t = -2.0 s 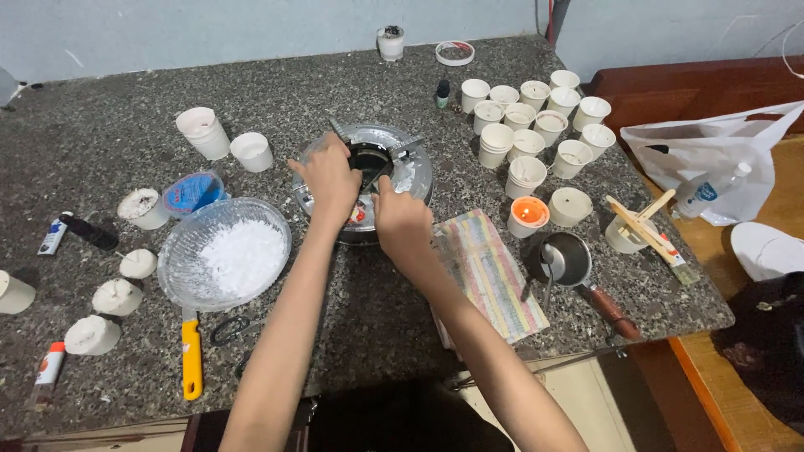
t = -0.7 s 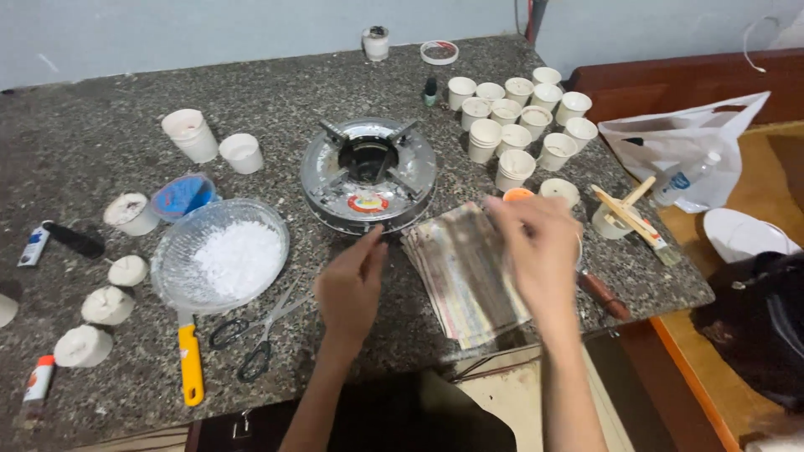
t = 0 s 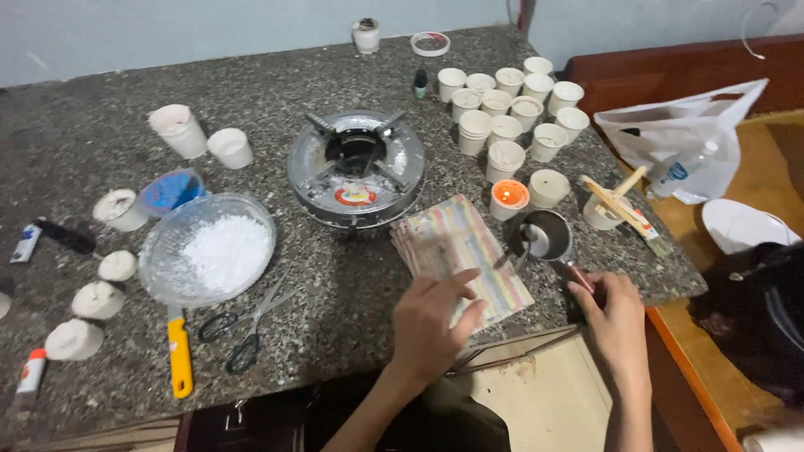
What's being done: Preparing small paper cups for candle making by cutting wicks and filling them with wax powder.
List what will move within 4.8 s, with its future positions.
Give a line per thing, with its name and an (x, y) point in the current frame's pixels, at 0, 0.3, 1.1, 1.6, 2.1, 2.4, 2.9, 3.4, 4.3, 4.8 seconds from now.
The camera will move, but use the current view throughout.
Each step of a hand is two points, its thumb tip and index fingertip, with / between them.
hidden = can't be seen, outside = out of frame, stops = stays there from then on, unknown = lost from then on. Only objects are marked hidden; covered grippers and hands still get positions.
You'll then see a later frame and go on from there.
small metal pot with wooden handle: (541, 236) (539, 243) (371, 233) (217, 196) (171, 208) (212, 209) (239, 224) (195, 246) (210, 230) (220, 209)
metal spoon: (524, 249) (508, 254) hidden hidden (165, 260) (198, 276) (184, 256) (192, 248) (187, 274) (196, 275)
clear bowl of white wax powder: (207, 249) (207, 249) (207, 249) (207, 249) (200, 256) (224, 271) stops
left hand: (480, 302)/(476, 273) (498, 286)/(474, 304) (236, 276)/(249, 286) (76, 228)/(74, 245) (119, 256)/(130, 277) (156, 269)/(173, 294) (112, 262)/(140, 281) (151, 249)/(162, 264) (149, 271)/(168, 284) (137, 275)/(164, 286)
right hand: (573, 285)/(583, 288) (565, 301)/(572, 308) (416, 295)/(438, 304) (291, 250)/(293, 263) (247, 250)/(253, 240) (288, 252)/(296, 233) (302, 252)/(317, 244) (273, 264)/(283, 266) (282, 259)/(292, 249) (294, 247)/(305, 237)

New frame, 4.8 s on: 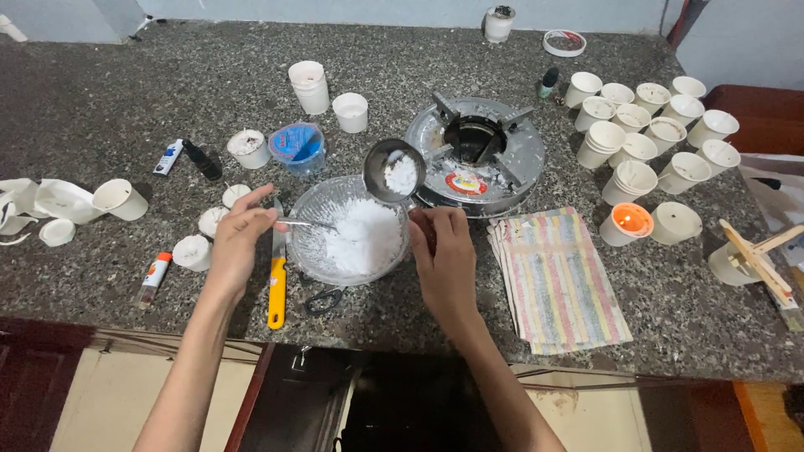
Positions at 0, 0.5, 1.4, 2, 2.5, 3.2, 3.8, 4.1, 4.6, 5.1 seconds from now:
small metal pot with wooden handle: (394, 171) (363, 198) (369, 197) (384, 180) (360, 200) (383, 184) (382, 183) (383, 185) (389, 184) (364, 204)
metal spoon: (317, 225) (321, 193) (321, 238) (311, 223) (322, 204) (349, 258) (319, 228) (307, 232) (331, 242) (321, 202)
left hand: (270, 211)/(288, 227) (275, 185)/(291, 200) (290, 224)/(299, 244) (257, 213)/(279, 228) (295, 204)/(294, 212) (328, 280)/(320, 278) (291, 238)/(288, 254) (271, 234)/(278, 248) (284, 233)/(300, 245) (276, 204)/(289, 219)
right hand: (414, 222)/(421, 214) (387, 235)/(389, 238) (392, 240)/(414, 218) (404, 225)/(413, 222) (386, 235)/(396, 240) (408, 226)/(405, 228) (409, 225)/(405, 233) (408, 226)/(406, 234) (416, 226)/(419, 224) (395, 239)/(397, 240)

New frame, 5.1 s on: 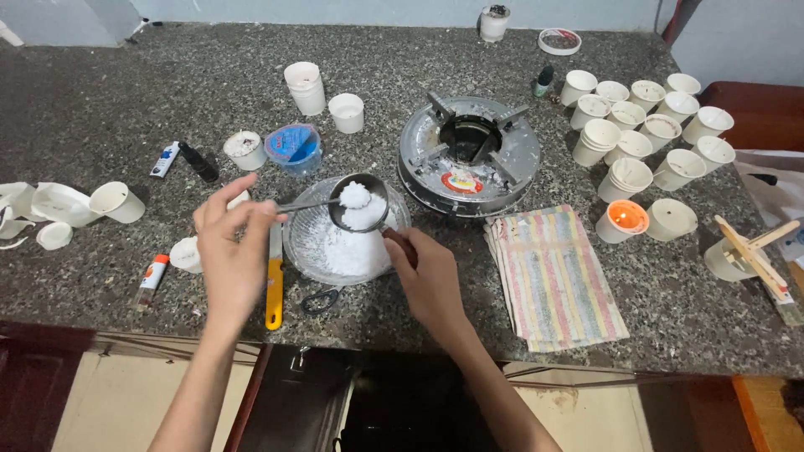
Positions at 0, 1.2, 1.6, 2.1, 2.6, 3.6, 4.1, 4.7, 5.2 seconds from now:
small metal pot with wooden handle: (359, 205) (382, 189) (355, 212) (379, 192) (378, 191) (377, 194) (355, 215) (370, 206) (368, 207)
metal spoon: (315, 203) (326, 249) (309, 207) (321, 244) (302, 228) (314, 242) (314, 213) (305, 215) (307, 252)
left hand: (270, 206)/(283, 221) (279, 242)/(295, 256) (259, 208)/(277, 224) (273, 252)/(278, 261) (275, 233)/(274, 246) (269, 229)/(287, 246) (282, 224)/(280, 230) (254, 226)/(259, 240) (271, 249)/(276, 270)
right hand: (390, 239)/(393, 241) (408, 226)/(412, 227) (387, 243)/(388, 248) (406, 232)/(403, 231) (406, 229)/(408, 230) (403, 232)/(410, 230) (388, 245)/(388, 249) (398, 238)/(403, 239) (396, 238)/(397, 244)

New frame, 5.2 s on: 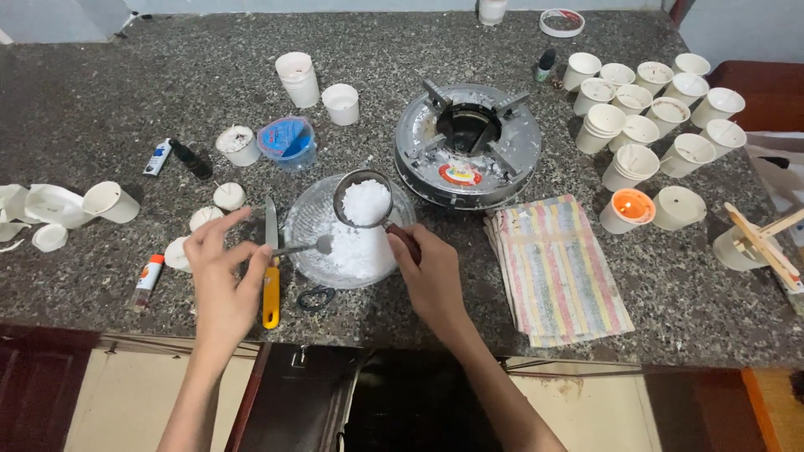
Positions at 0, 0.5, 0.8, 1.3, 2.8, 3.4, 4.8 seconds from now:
small metal pot with wooden handle: (363, 200) (366, 196) (367, 197) (372, 197) stops
metal spoon: (301, 247) (325, 263) (332, 258) (312, 230) (316, 227) (327, 249) (290, 218)
left hand: (265, 246)/(271, 266) (294, 263)/(300, 283) (300, 263)/(313, 279) (254, 229)/(274, 245) (286, 237)/(285, 246) (297, 246)/(307, 252) (249, 228)/(252, 240)
right hand: (392, 232)/(394, 237) (395, 231)/(397, 236) (398, 232)/(400, 237) (398, 231)/(403, 232) (403, 226)/(404, 229) (402, 224)/(405, 224) (404, 230)/(403, 233)

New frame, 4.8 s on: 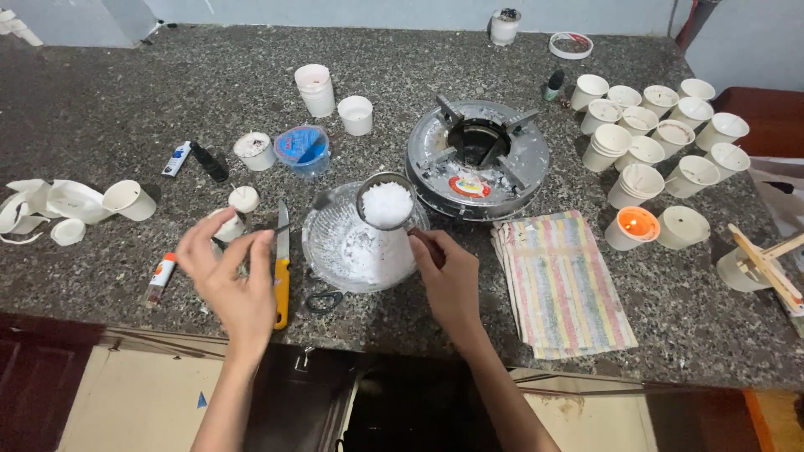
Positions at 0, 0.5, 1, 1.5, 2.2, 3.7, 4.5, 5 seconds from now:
small metal pot with wooden handle: (386, 202) (383, 200) (398, 196) (369, 218) (374, 214) (550, 162) (608, 178) (546, 226)
metal spoon: (305, 222) (355, 244) (339, 243) (333, 209) (359, 228) hidden (328, 206) (328, 206)
clear bowl of white wax powder: (364, 237) (364, 237) (364, 237) (364, 237) (364, 237) (358, 227) (351, 198) (351, 198)
left hand: (266, 230)/(268, 242) (323, 241)/(324, 248) (291, 234)/(302, 243) (280, 209)/(290, 218) (329, 238)/(324, 242) (394, 267)/(391, 270) (434, 234)/(416, 238) (325, 147)/(322, 138)
right hand: (414, 239)/(413, 241) (409, 238)/(408, 240) (416, 233)/(425, 228) (397, 249)/(403, 243) (402, 245)/(403, 242) (571, 207)/(566, 206) (632, 227)/(621, 228) (578, 271)/(568, 268)

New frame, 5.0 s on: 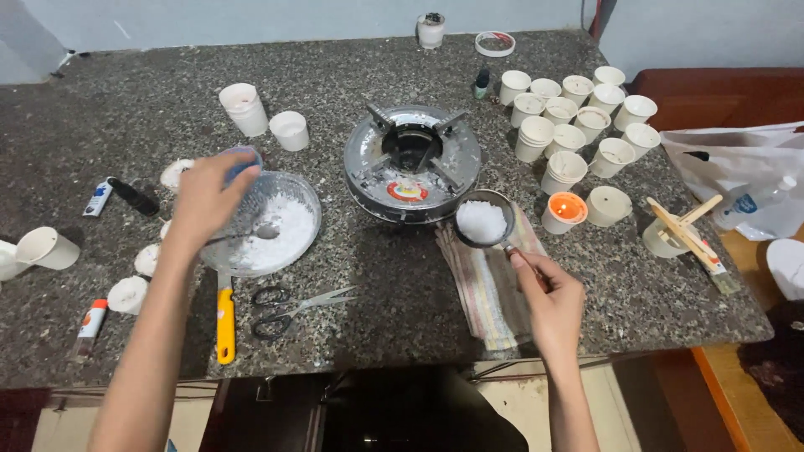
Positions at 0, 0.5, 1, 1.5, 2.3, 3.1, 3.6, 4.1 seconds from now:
small metal pot with wooden handle: (484, 220) (501, 222) (505, 221) (510, 223) (508, 232) (510, 245) (560, 267) (598, 260)
plastic tub with blue contents: (239, 167) (232, 165) (262, 168) (294, 166) (345, 298) (335, 245) stops
left hand: (257, 167)/(255, 158) (286, 164)/(292, 156) (285, 131)/(267, 122) (324, 182)/(300, 134) (364, 331)/(348, 232) (355, 269)/(334, 205) (262, 327)/(270, 303) (281, 340)/(265, 322)
right hand: (518, 259)/(509, 258) (534, 264)/(526, 260) (537, 263)/(531, 257) (541, 266)/(535, 259) (540, 275)/(533, 272) (542, 288)/(537, 283) (590, 314)/(585, 314) (620, 301)/(634, 293)

